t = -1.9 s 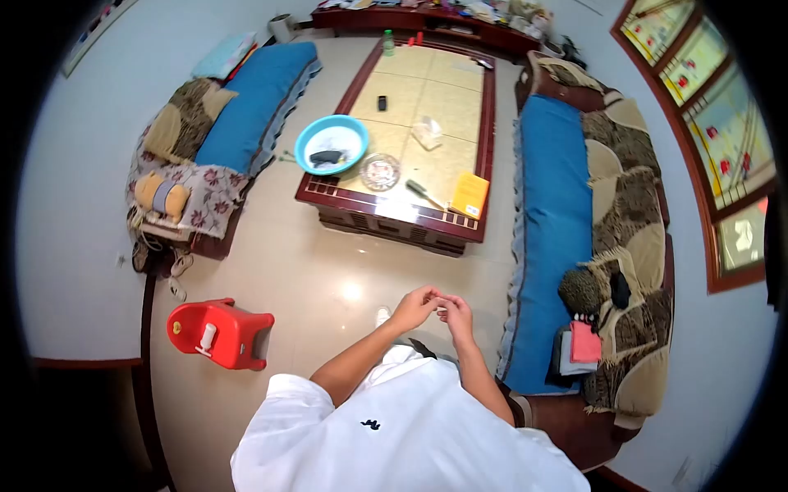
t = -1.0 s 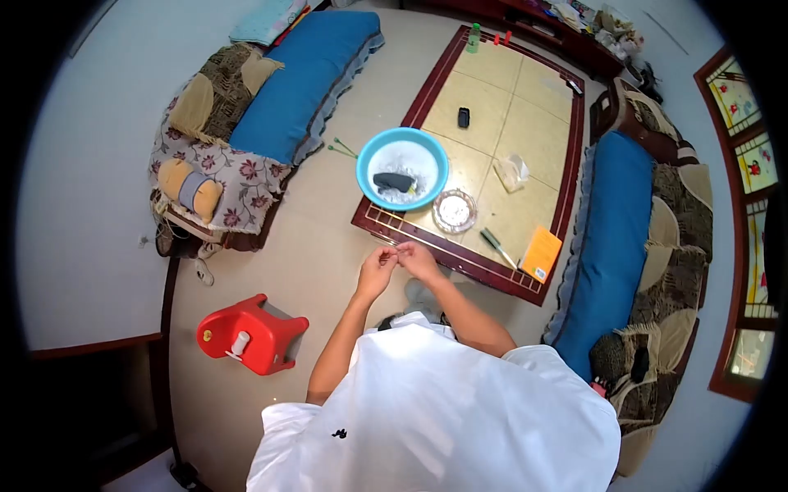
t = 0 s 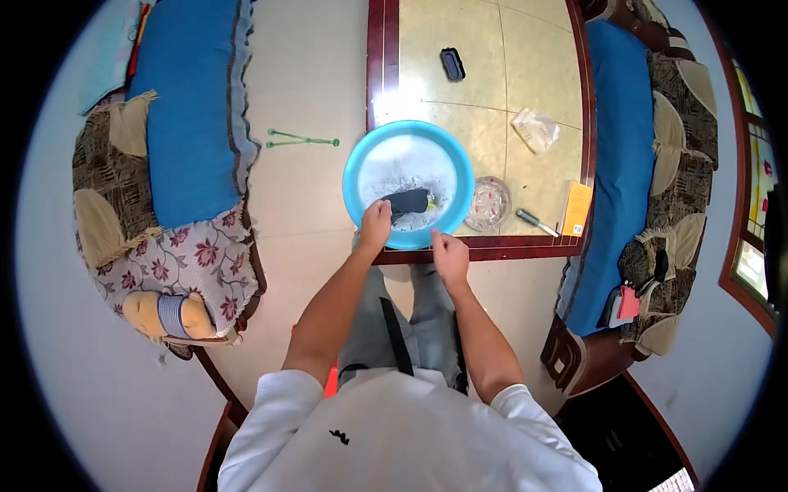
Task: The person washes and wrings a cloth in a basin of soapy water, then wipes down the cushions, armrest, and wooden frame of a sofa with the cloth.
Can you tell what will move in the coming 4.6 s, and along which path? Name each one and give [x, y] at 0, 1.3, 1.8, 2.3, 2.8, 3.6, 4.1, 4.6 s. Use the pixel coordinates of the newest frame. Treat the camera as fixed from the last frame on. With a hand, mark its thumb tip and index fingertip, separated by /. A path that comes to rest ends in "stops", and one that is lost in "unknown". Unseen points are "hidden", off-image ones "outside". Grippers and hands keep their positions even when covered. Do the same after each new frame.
gray and yellow cleaning cloth: [408, 200] [403, 233] [409, 197] [402, 207] [401, 225] [407, 201] [414, 195] [418, 185]
left hand: [389, 204]/[387, 213] [392, 221]/[390, 225] [401, 197]/[406, 181] [399, 197]/[403, 175] [393, 208]/[391, 210] [407, 204]/[402, 193] [418, 215]/[405, 175] [425, 201]/[418, 168]
right hand: [434, 233]/[436, 246] [414, 228]/[415, 232] [417, 197]/[416, 184] [402, 206]/[411, 180] [406, 213]/[408, 216] [416, 197]/[411, 182] [416, 201]/[411, 180] [436, 174]/[427, 165]

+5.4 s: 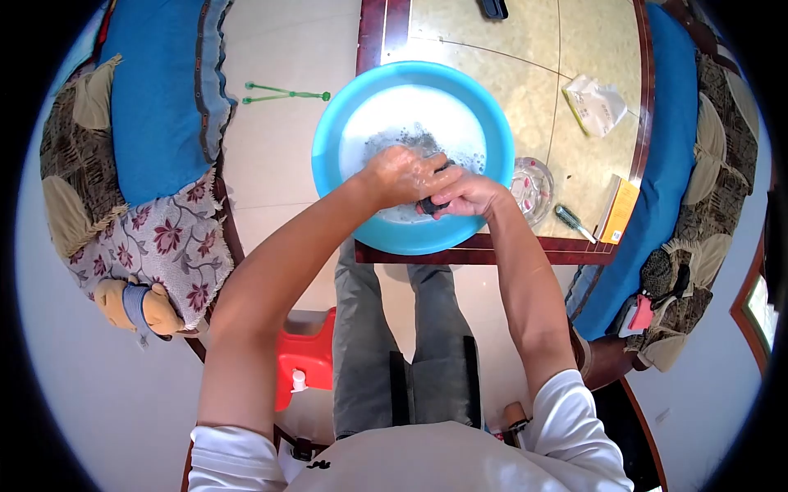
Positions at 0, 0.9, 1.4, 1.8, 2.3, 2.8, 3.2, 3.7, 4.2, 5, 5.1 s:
gray and yellow cleaning cloth: [432, 197] [421, 182] [413, 197] [436, 194] [419, 189] [421, 199] [445, 186] [428, 208] [336, 235] [502, 439] [501, 448]
left hand: [435, 180]/[448, 172] [408, 196]/[409, 183] [419, 223]/[422, 202] [420, 178]/[432, 174] [405, 184]/[412, 170] [414, 204]/[412, 190] [394, 181]/[398, 173] [439, 205]/[435, 191] [348, 223]/[347, 211] [506, 444]/[505, 438] [508, 455]/[505, 450]
right hand: [433, 200]/[417, 180] [429, 187]/[430, 173] [419, 201]/[419, 179] [439, 187]/[418, 162] [403, 199]/[401, 175] [423, 196]/[422, 170] [450, 207]/[472, 177] [424, 227]/[456, 203] [416, 196]/[440, 190] [522, 432]/[519, 426] [520, 440]/[516, 434]

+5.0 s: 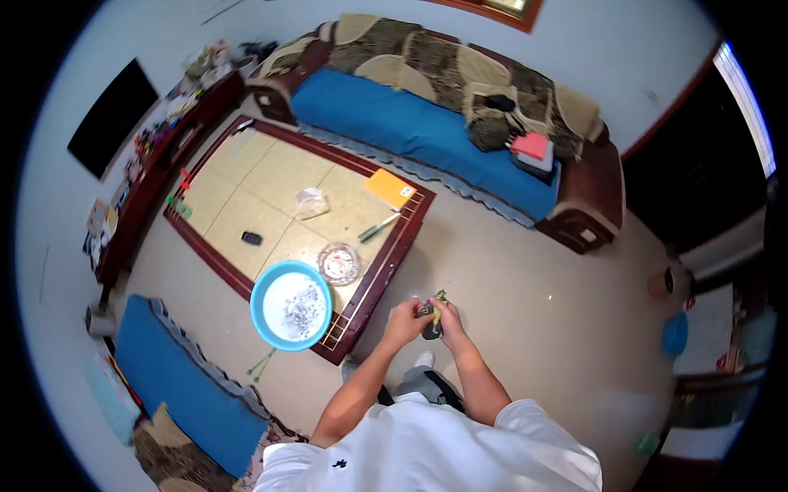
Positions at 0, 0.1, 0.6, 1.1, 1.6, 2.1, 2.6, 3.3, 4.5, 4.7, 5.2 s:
gray and yellow cleaning cloth: [431, 317] [466, 321] [552, 275] [570, 205] [608, 198] [649, 191] [648, 174] [651, 156] [615, 157] [600, 164] [582, 145]
left hand: [432, 315]/[420, 314] [466, 316]/[455, 317] [556, 245]/[552, 249] [570, 176]/[565, 178] [605, 172]/[601, 169] [642, 161]/[639, 160] [636, 149]/[634, 149] [648, 156]/[648, 151] [600, 183]/[582, 174] stops
right hand: [431, 299]/[427, 301] [471, 302]/[464, 304] [566, 294]/[566, 288] [583, 215]/[586, 216] [617, 201]/[616, 204] [660, 208]/[656, 207] [661, 193]/[660, 194] [652, 154]/[651, 151] [616, 163]/[615, 158] [600, 171]/[597, 160] [577, 148]/[577, 144]

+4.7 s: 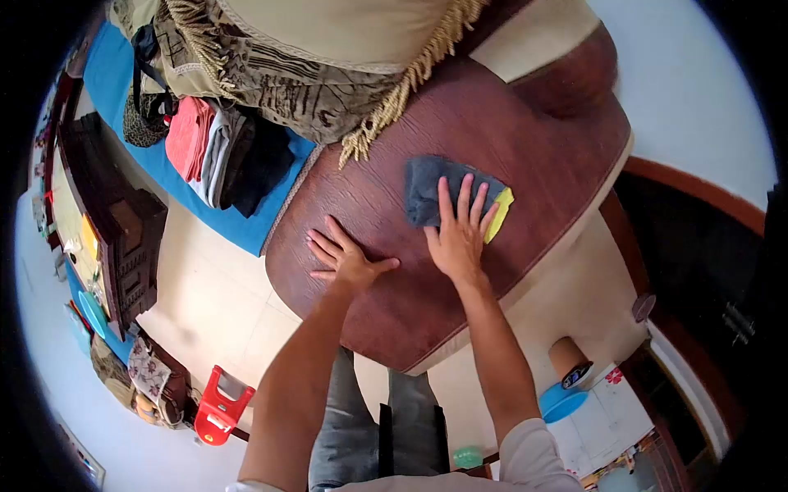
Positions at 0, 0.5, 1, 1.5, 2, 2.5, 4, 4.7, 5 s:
gray and yellow cleaning cloth: [453, 194] [436, 83] [396, 134] [280, 265] [278, 206] [445, 110] [296, 315] [449, 236] [420, 302]
left hand: [398, 264]/[323, 221] [393, 264]/[324, 222] [337, 284]/[314, 251] [276, 301]/[270, 295] [282, 285]/[266, 280] [285, 285]/[269, 279] [223, 312]/[243, 293] [356, 250]/[346, 224] [442, 177]/[370, 164]
right hand: [429, 223]/[445, 179] [397, 94]/[425, 72] [363, 140]/[390, 119] [292, 292]/[271, 276] [269, 228]/[281, 219] [448, 134]/[439, 103] [295, 332]/[288, 316] [429, 257]/[446, 229] [404, 323]/[429, 287]

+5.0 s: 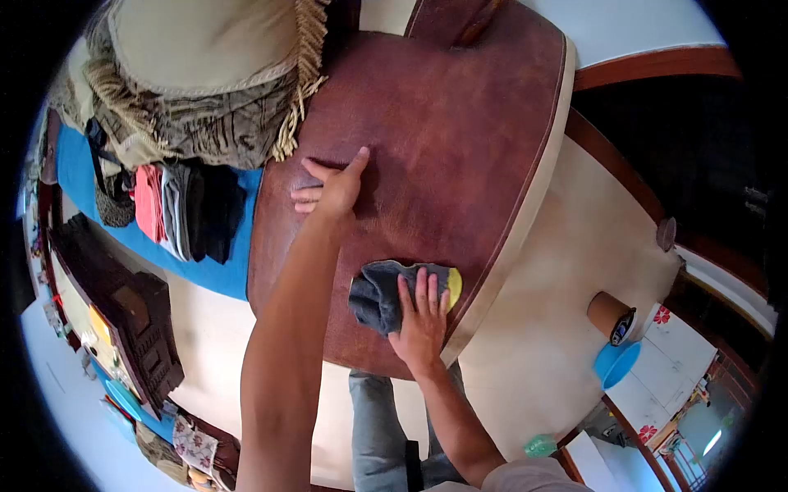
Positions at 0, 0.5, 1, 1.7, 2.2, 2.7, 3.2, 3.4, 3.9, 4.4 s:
gray and yellow cleaning cloth: [400, 295] [410, 74] outside outside outside outside outside outside outside outside
left hand: [368, 151]/[301, 169] [366, 142]/[299, 172] [392, 158]/[300, 166] stops
right hand: [394, 324]/[402, 275] [394, 92]/[425, 43] outside outside outside outside outside outside outside outside

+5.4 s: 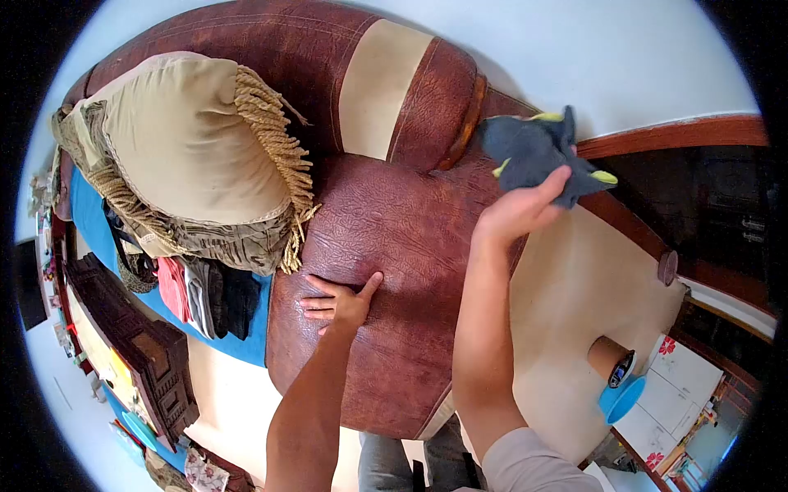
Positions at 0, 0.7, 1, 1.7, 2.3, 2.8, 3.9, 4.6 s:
gray and yellow cleaning cloth: [543, 155] [479, 82] [486, 76] [448, 190] [381, 189] [402, 194] [509, 230] [489, 147]
right hand: [557, 160]/[552, 144] [476, 67]/[475, 83] [483, 66]/[486, 83] [425, 219]/[442, 187] [354, 226]/[349, 180] [374, 221]/[374, 175] [465, 237]/[494, 203] [469, 172]/[481, 140]

